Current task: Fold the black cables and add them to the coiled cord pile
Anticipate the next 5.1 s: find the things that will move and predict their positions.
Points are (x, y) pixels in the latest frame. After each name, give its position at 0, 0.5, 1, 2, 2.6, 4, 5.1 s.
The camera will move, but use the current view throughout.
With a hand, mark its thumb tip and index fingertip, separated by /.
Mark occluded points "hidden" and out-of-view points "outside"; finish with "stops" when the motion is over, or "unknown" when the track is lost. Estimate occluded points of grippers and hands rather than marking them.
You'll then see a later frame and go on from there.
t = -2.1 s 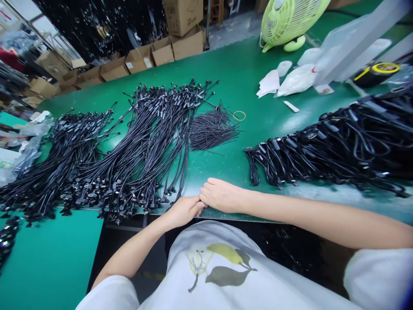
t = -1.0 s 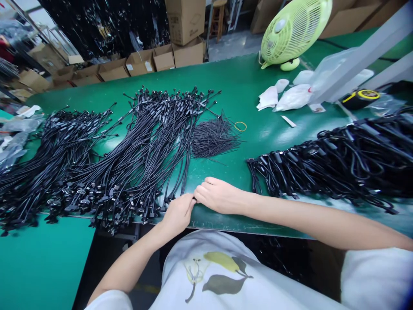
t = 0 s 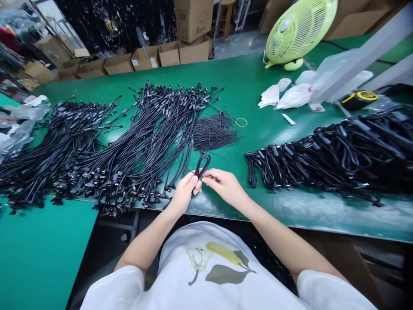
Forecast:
black cable: (200, 171) (207, 182) (205, 186) (209, 177) (211, 184) hidden hidden
left hand: (200, 175)/(205, 171) (205, 187)/(201, 195) (215, 179)/(216, 178) unknown
right hand: (203, 179)/(201, 182) (201, 195)/(202, 192) (205, 183)/(207, 187) (210, 178)/(211, 182) (214, 189)/(211, 195) (214, 147)/(206, 151) (170, 51)/(172, 55)

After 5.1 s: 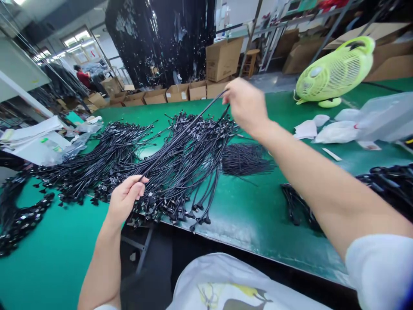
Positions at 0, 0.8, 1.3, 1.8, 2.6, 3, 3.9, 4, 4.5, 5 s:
black cable: (187, 131) (237, 160) (234, 196) (230, 194) (242, 203) (231, 201) (252, 228) (253, 226) (245, 231) (224, 204)
left hand: (144, 180)/(147, 179) (145, 158)/(151, 162) (215, 197)/(221, 204) (195, 203)/(200, 208) (234, 203)/(237, 207) (223, 197)/(230, 207) (258, 226)/(253, 237) (255, 223)/(252, 236) (253, 222)/(252, 234) (228, 203)/(226, 213)

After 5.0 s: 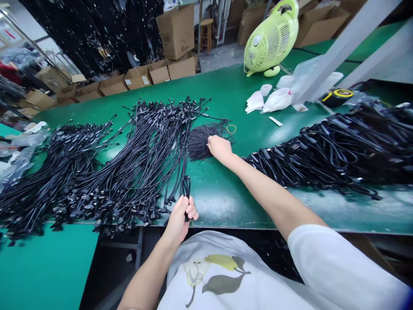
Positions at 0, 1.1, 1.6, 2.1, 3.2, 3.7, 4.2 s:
black cable: (187, 196) (193, 234) (202, 214) (198, 191) (211, 191) hidden hidden
black twist tie: (208, 144) hidden hidden (200, 195) hidden hidden hidden
left hand: (188, 195)/(191, 204) (205, 217)/(211, 211) (204, 216)/(208, 199) (201, 207)/(211, 214) (208, 196)/(208, 201) (150, 179)/(148, 174) (151, 195)/(159, 187)
right hand: (210, 143)/(211, 143) (204, 222)/(203, 220) (208, 213)/(211, 215) unknown

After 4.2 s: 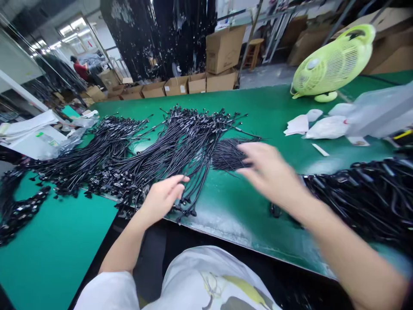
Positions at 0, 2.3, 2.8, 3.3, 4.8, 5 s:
black cable: (190, 179) hidden hidden (195, 147) (210, 191) (214, 198)
right hand: (218, 170)/(213, 152) outside (342, 189)/(345, 164) (230, 147)/(233, 145) (220, 178)/(220, 189) (224, 181)/(218, 184)

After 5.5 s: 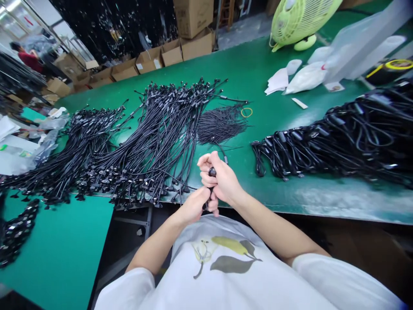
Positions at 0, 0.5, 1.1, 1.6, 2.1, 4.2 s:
black cable: (210, 185) (210, 195) (205, 170) (208, 168) (209, 164) (194, 185)
black twist tie: hidden hidden (233, 145) (221, 158) hidden hidden
left hand: (210, 186)/(213, 196) (211, 188)/(210, 200) (201, 174)/(202, 184) (207, 170)/(211, 174) (206, 175)/(210, 166) (201, 181)/(211, 185)
right hand: (213, 150)/(200, 163) (216, 191)/(212, 191) (236, 146)/(237, 146) (223, 159)/(222, 159) (209, 182)/(203, 179) (196, 182)/(198, 186)

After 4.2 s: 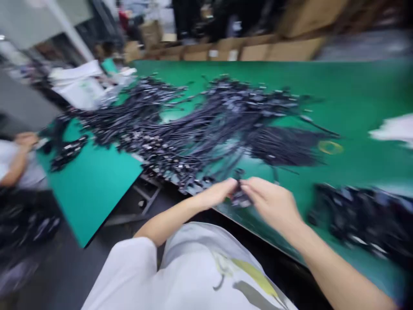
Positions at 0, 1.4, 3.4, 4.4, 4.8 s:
black cable: hidden (335, 190) (283, 181) (271, 184) (272, 198)
left hand: (250, 192)/(259, 202) (247, 183)/(255, 184) (258, 182)/(255, 188) (249, 178)/(247, 189) (261, 209)/(258, 210)
right hand: (246, 190)/(243, 196) (355, 213)/(357, 188) (275, 201)/(267, 202) (286, 169)/(261, 175) (259, 181)/(257, 177)

